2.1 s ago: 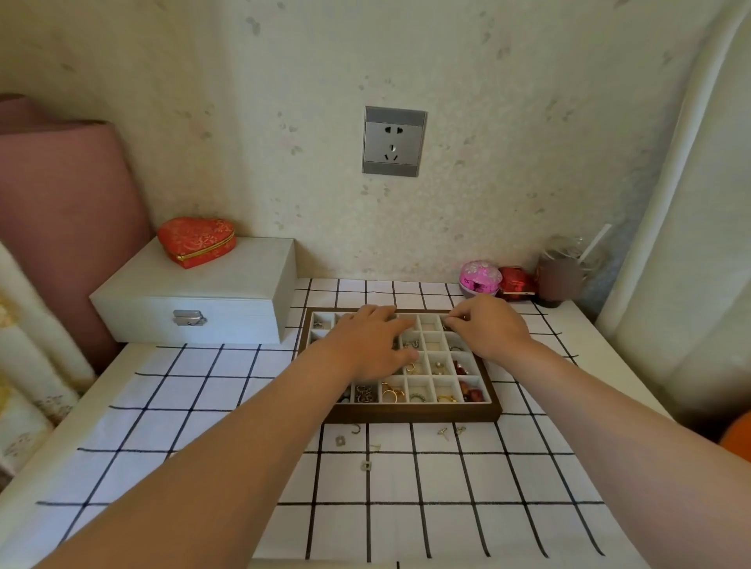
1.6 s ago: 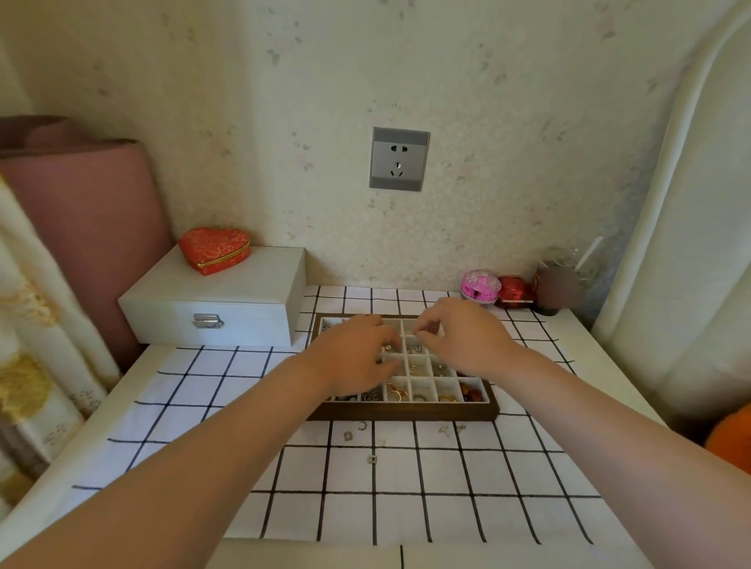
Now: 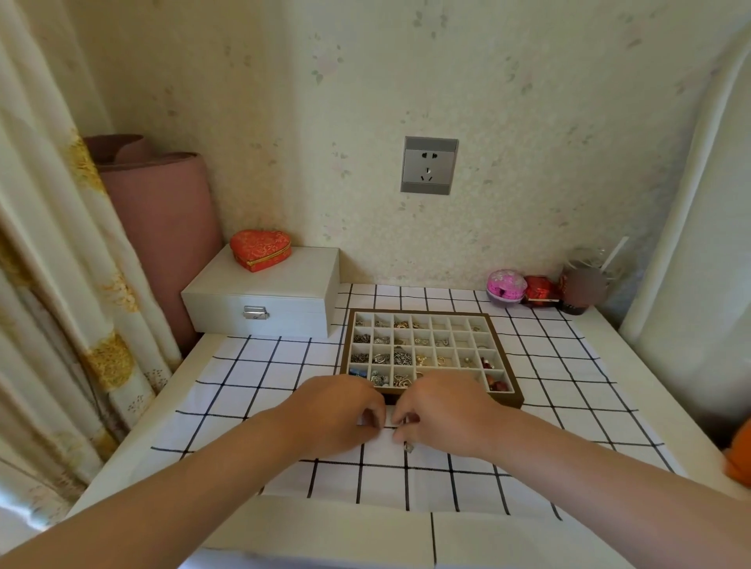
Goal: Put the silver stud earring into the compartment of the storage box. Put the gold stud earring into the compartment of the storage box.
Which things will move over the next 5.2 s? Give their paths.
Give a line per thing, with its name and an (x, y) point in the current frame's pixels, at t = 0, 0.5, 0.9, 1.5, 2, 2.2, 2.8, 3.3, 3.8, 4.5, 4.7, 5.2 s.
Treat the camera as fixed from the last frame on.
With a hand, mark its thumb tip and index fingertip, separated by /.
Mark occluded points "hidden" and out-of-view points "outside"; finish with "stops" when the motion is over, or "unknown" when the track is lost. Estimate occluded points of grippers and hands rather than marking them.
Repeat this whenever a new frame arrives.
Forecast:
curved gold stud earring: (394, 425) (407, 355) (453, 297) hidden hidden hidden hidden hidden hidden hidden hidden hidden
gold stud earring: (471, 416) (471, 416) (471, 416) (471, 416) (471, 416) (471, 416) (471, 416) (471, 416) (471, 416) (474, 398) (475, 393) (463, 300)
left hand: (382, 425)/(387, 424) (411, 363)/(411, 367) (450, 288)/(456, 294) (472, 336)/(466, 315) (470, 342)/(466, 314) (470, 343)/(467, 315) (471, 345)/(466, 317) (470, 343)/(467, 315) (465, 342)/(465, 322) (465, 423)/(479, 408) (478, 399)/(487, 386) (463, 297)/(464, 293)
right hand: (387, 428)/(385, 418) (405, 363)/(407, 361) (456, 294)/(453, 296) (479, 318)/(475, 322) (481, 332)/(467, 325) (486, 327)/(470, 319) (484, 329)/(469, 317) (484, 328)/(470, 318) (493, 321)/(480, 316) (498, 410)/(499, 425) (481, 393)/(482, 396) (468, 297)/(464, 304)

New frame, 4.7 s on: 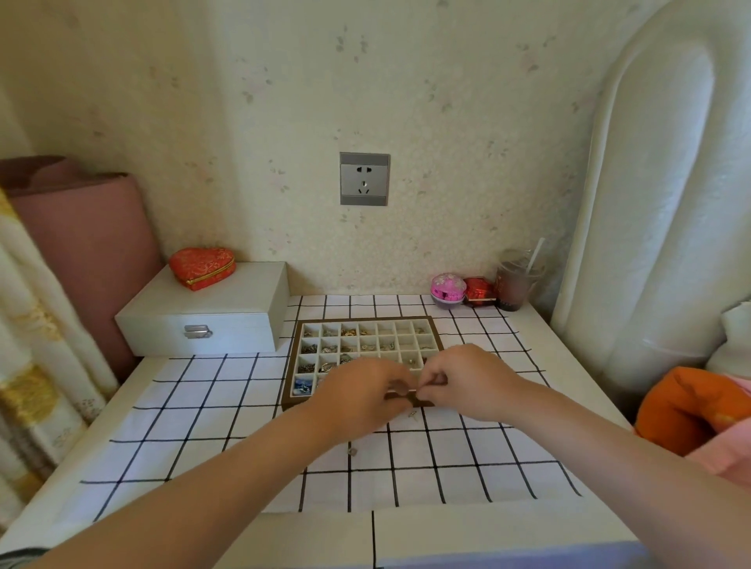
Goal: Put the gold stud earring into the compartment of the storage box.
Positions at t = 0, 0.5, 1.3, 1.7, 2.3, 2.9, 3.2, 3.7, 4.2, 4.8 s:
gold stud earring: (414, 392) (400, 305) hidden hidden hidden hidden hidden hidden hidden hidden
gold stud earring: (422, 411) (422, 411) (422, 411) (422, 411) (411, 413) (395, 351) (390, 309) (384, 282) hidden hidden
left hand: (414, 397)/(422, 384) (396, 302)/(397, 298) (378, 343)/(379, 320) (382, 360)/(386, 347) (378, 408)/(391, 387) (394, 358)/(402, 344) (389, 314)/(388, 310) (378, 276)/(381, 280) (386, 335)/(385, 316) (379, 339)/(382, 320)
right hand: (418, 391)/(419, 394) (402, 301)/(400, 308) (399, 323)/(399, 327) (393, 327)/(385, 325) (414, 405)/(403, 412) (393, 355)/(390, 360) (386, 314)/(386, 305) (387, 281)/(383, 281) (402, 324)/(403, 334) (404, 319)/(404, 332)

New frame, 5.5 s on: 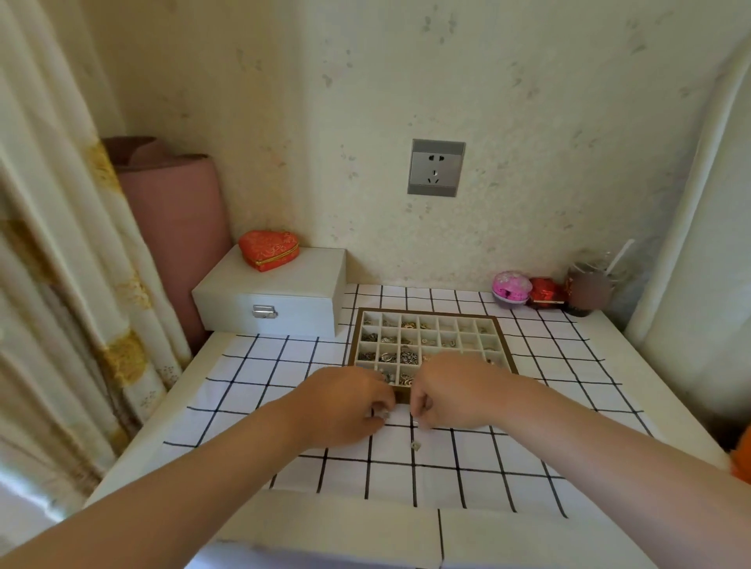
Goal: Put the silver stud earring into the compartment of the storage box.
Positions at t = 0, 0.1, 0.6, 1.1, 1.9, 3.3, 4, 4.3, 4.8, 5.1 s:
tiny stud earring: (412, 405) (411, 402) (407, 388) (419, 300) hidden hidden hidden hidden hidden hidden
square silver stud earring: (415, 445) (415, 445) (415, 445) (415, 445) (415, 445) (413, 443) (403, 436) stops
left hand: (385, 412)/(394, 408) (385, 418)/(397, 409) (404, 401)/(412, 386) (418, 298)/(427, 296) (454, 316)/(454, 307) (386, 421)/(397, 409) (381, 399)/(383, 405) (386, 341)/(393, 352) (439, 329)/(442, 322) (456, 355)/(453, 325)
right hand: (417, 417)/(413, 417) (417, 423)/(415, 422) (418, 404)/(421, 413) (421, 299)/(414, 299) (470, 325)/(468, 332) (412, 443)/(403, 436) (381, 407)/(380, 399) (385, 355)/(384, 350) (471, 327)/(471, 330) (468, 340)/(469, 346)

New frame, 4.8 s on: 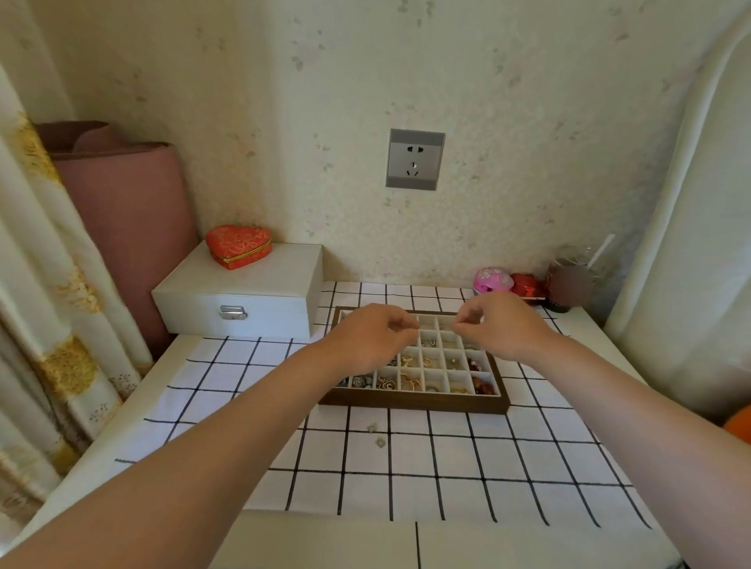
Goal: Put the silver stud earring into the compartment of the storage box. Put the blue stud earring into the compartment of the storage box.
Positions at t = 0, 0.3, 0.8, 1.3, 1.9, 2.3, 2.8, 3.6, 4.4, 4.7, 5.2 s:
square silver stud earring: (380, 442) (380, 442) (380, 442) (380, 442) (374, 399) (382, 332) hidden hidden hidden hidden hidden
square silver stud earring: (372, 427) (372, 427) (372, 427) (372, 427) (372, 427) (372, 427) (372, 427) (372, 427) (363, 428) (364, 420) (377, 328)
left hand: (419, 329)/(422, 321) (437, 355)/(434, 324) (433, 361)/(431, 326) (376, 409)/(369, 406) (375, 397)/(386, 402) (378, 325)/(386, 331) (411, 337)/(407, 313) (392, 346)/(395, 325) (361, 421)/(367, 417) (364, 418)/(369, 422) (379, 327)/(381, 326)
right hand: (452, 326)/(453, 329) (449, 339)/(450, 346) (448, 331)/(444, 339) (386, 417)/(380, 411) (372, 403)/(372, 398) (386, 329)/(378, 329) (436, 308)/(430, 314) (414, 322)/(407, 325) (367, 418)/(358, 419) (371, 413)/(364, 416) (376, 330)/(371, 327)

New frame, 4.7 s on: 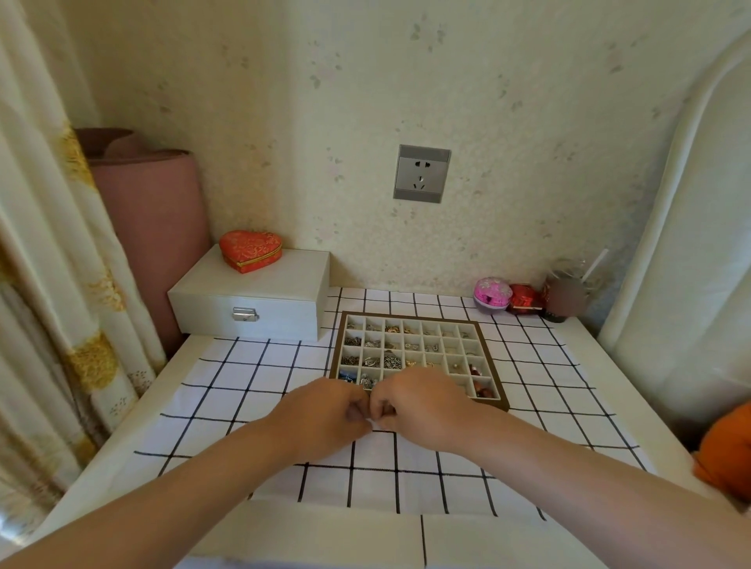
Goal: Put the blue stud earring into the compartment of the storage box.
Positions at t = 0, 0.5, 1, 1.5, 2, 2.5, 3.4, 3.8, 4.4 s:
square silver stud earring: (371, 420) (385, 332) hidden hidden hidden hidden hidden hidden hidden
blue stud earring: (367, 381) (367, 381) (367, 381) (367, 381) (367, 381) (367, 381) hidden hidden (364, 333)
left hand: (371, 418)/(376, 421) (388, 331)/(389, 330) (401, 312)/(404, 300) (396, 328)/(410, 311) (372, 327)/(395, 312) (335, 358)/(350, 364) (337, 368)/(355, 362) (344, 373)/(360, 366) (362, 326)/(363, 320)
right hand: (378, 413)/(371, 416) (385, 334)/(380, 331) (432, 302)/(428, 306) (433, 327)/(433, 334) (440, 323)/(427, 331) (366, 364)/(359, 371) (361, 376)/(361, 379) (362, 375)/(371, 379) (368, 340)/(370, 333)

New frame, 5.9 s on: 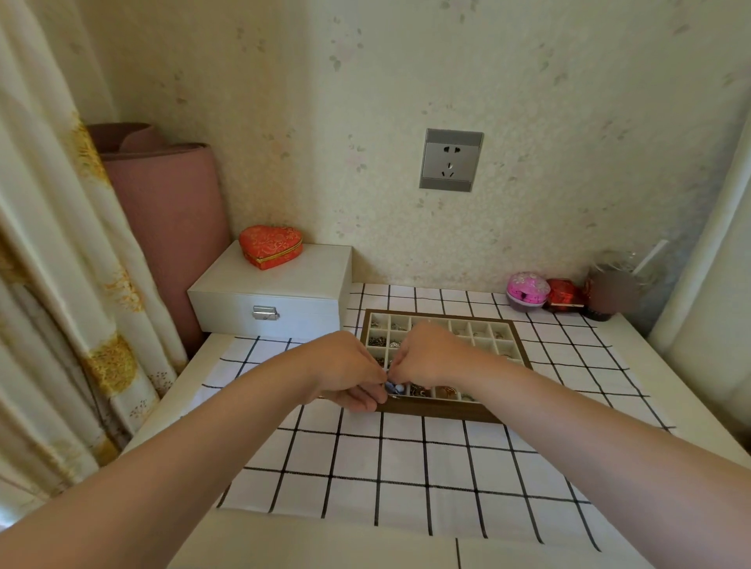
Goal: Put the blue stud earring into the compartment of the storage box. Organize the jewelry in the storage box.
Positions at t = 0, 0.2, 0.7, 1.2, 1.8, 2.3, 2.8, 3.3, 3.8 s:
left hand: (386, 376)/(387, 382) (371, 372)/(382, 370) (393, 387)/(403, 383) (378, 384)/(401, 383) (388, 391)/(401, 394) (370, 340)/(378, 326) (378, 345)/(384, 328) (371, 355)/(380, 354) (375, 354)/(384, 344)
right hand: (391, 375)/(398, 377) (394, 373)/(399, 375) (411, 362)/(395, 376) (413, 360)/(394, 373) (406, 381)/(393, 383) (414, 330)/(400, 324) (410, 346)/(389, 329) (410, 355)/(388, 359) (414, 353)/(391, 358)

